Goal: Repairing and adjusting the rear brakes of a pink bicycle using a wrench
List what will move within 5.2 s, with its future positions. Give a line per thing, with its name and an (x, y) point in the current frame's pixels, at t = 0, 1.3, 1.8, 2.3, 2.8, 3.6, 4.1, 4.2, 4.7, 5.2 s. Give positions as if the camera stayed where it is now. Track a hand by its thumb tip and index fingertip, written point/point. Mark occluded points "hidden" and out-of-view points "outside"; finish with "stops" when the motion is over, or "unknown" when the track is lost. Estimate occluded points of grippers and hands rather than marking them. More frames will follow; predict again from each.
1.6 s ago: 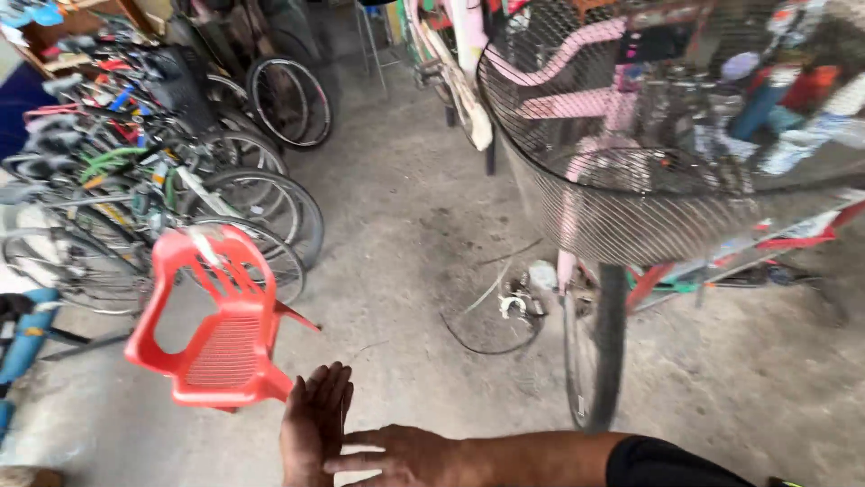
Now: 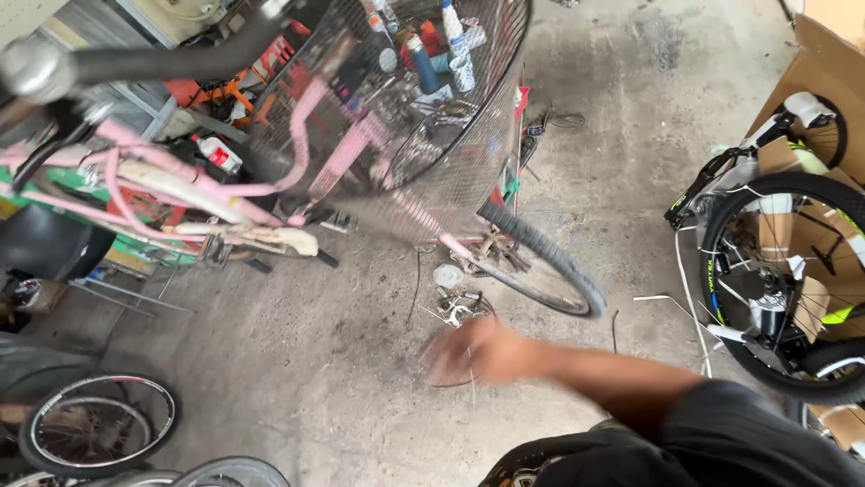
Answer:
silver brake inner cable: hidden (142, 321) (137, 173) (127, 181) (126, 192) (137, 182) (176, 132) (181, 129) (178, 137) (181, 122)
right hand: (441, 374)/(447, 374) (303, 40)/(283, 35) (216, 94)/(176, 88) (208, 108)/(168, 100) (207, 116)/(172, 107) (209, 115)/(174, 104) (213, 126)/(175, 111) (213, 129)/(175, 115) (214, 132)/(172, 119) (212, 141)/(183, 123)

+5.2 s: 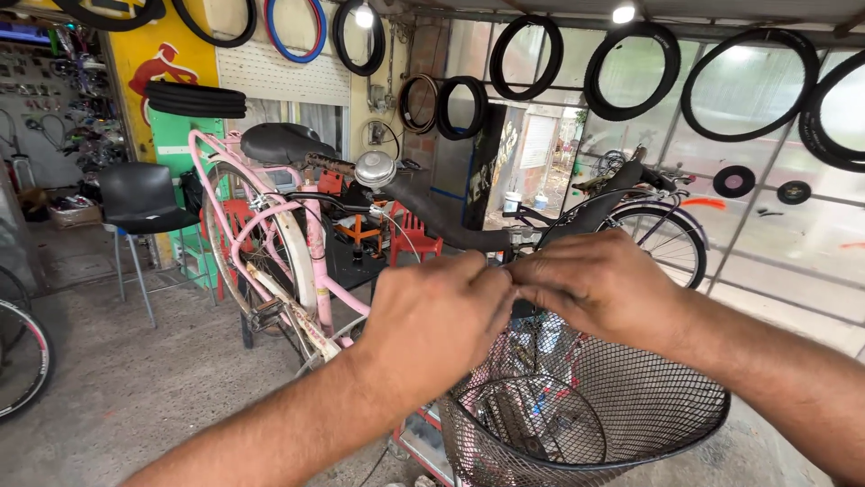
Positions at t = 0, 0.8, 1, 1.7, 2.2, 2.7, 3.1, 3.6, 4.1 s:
silver brake inner cable: (511, 275) (438, 251) (456, 262) (412, 218) (437, 217) (451, 209) (467, 211) (502, 226) (514, 212)
black brake cable housing: hidden (547, 231) (545, 229) (539, 225) (548, 205) hidden hidden hidden (530, 214)
left hand: (514, 294)/(488, 300) (382, 301)/(389, 307) (454, 276)/(444, 281) (379, 247)/(387, 179) (411, 226)/(402, 255) (435, 217)/(424, 242) (445, 214)/(434, 233) (496, 231)/(472, 247) (500, 211)/(495, 234)
right hand: (516, 299)/(507, 275) (535, 255)/(521, 232) (480, 279)/(465, 254) (536, 245)/(526, 224) (543, 227)/(537, 209) (526, 225)/(517, 201) (538, 226)/(524, 207) (523, 246)/(511, 222) (542, 230)/(531, 211)

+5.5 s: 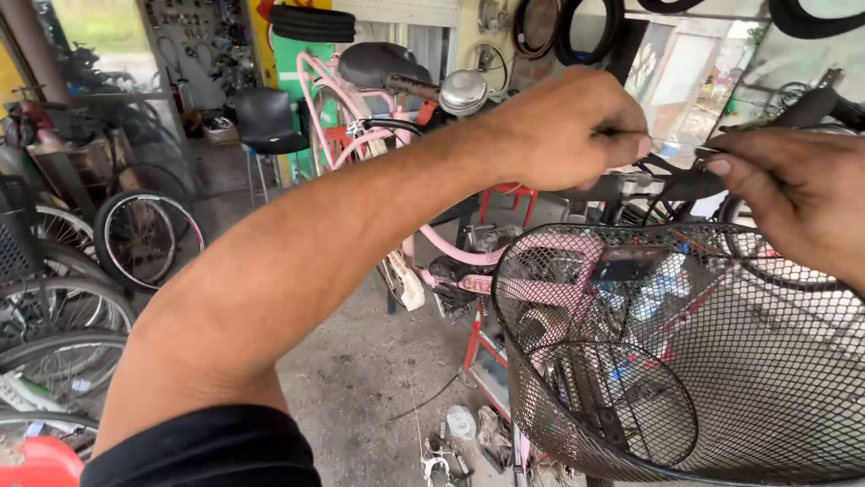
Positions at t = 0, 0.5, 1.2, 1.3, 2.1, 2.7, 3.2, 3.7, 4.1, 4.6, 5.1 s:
silver brake inner cable: (676, 143) (663, 133) (677, 151) (645, 151) (564, 161) (460, 152) hidden hidden hidden hidden hidden
black brake cable housing: (712, 152) (721, 147) (699, 155) (694, 156) (546, 155) (462, 155) (393, 154) (443, 166) hidden hidden hidden
left hand: (650, 150)/(609, 177) (640, 151)/(633, 166) (680, 164)/(646, 182) (618, 161)/(590, 174) (546, 162)/(557, 151) (422, 156)/(465, 132) (249, 238)/(277, 200) (152, 288)/(189, 295) (162, 254)/(169, 243) unknown
right hand: (715, 160)/(710, 145) (726, 155)/(715, 142) (681, 169)/(672, 153) (698, 167)/(690, 146) (572, 184)/(589, 179) (487, 167)/(512, 167) (463, 149)/(538, 129) (4, 160)/(17, 139) (338, 126)/(336, 96) (363, 87)/(366, 71) (370, 146)/(378, 144)

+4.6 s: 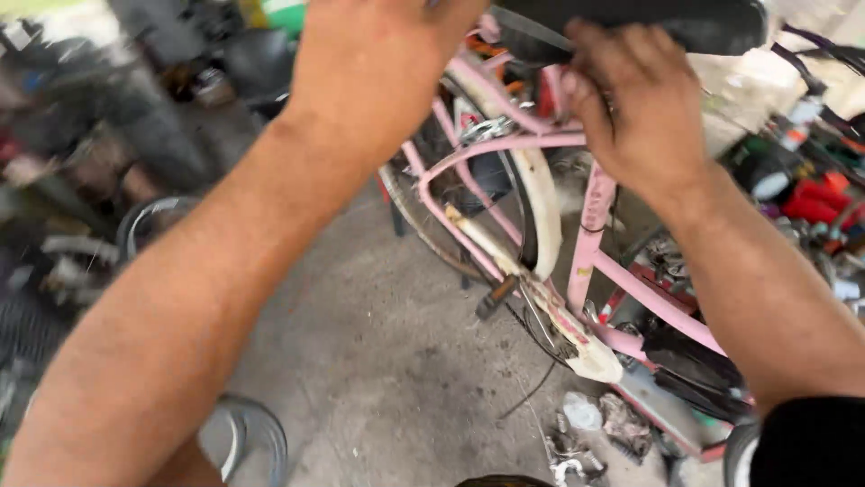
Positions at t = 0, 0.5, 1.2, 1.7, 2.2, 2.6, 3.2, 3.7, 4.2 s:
right hand: (568, 76)/(566, 33) (556, 186)/(564, 176) (554, 167)/(538, 150) (549, 149)/(574, 163) (548, 132)/(567, 144) (547, 127)/(566, 143) (547, 128)/(564, 135) (536, 116)/(563, 130) unknown

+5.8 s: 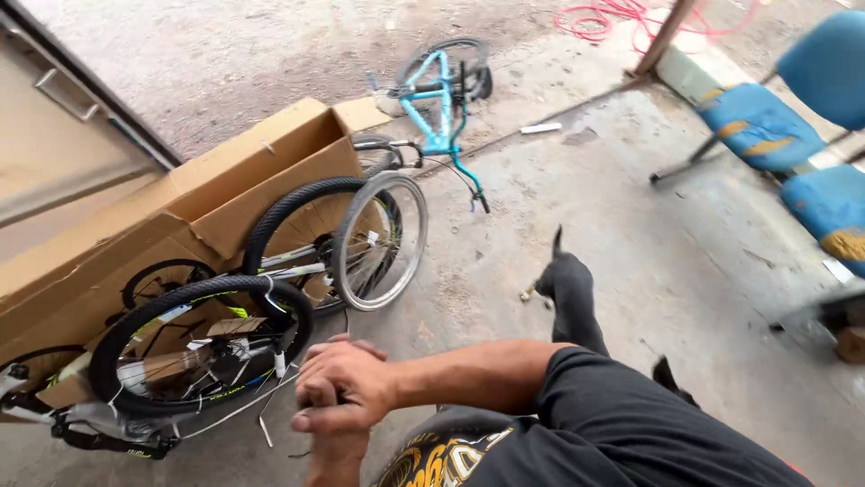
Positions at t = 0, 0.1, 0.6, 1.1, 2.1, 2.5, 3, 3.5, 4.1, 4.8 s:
small steel wrench: hidden hidden hidden hidden hidden hidden hidden hidden outside (212, 407)
left hand: (318, 375)/(366, 365) (292, 345)/(314, 340) (260, 264)/(241, 264) (173, 467)/(176, 480) outside outside outside outside outside (202, 410)/(209, 404)
right hand: (343, 390)/(323, 373) (291, 321)/(284, 320) (198, 241)/(210, 249) unknown

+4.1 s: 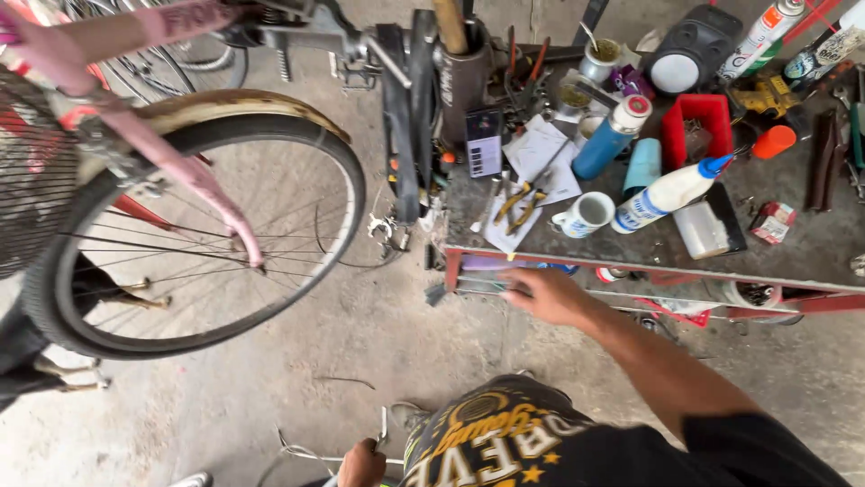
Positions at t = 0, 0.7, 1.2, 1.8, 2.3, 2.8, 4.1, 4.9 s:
small steel wrench: (383, 427) (210, 486) (84, 472) outside (11, 251) (96, 60) outside hidden
left hand: (374, 453)/(378, 444) outside (78, 473)/(96, 479) outside outside/(5, 260) (87, 61)/(100, 65) outside outside
right hand: (505, 296)/(497, 279) (339, 326)/(339, 322) (255, 348)/(258, 352) (224, 391)/(223, 393) (188, 253)/(210, 265) (168, 85)/(185, 88) outside outside

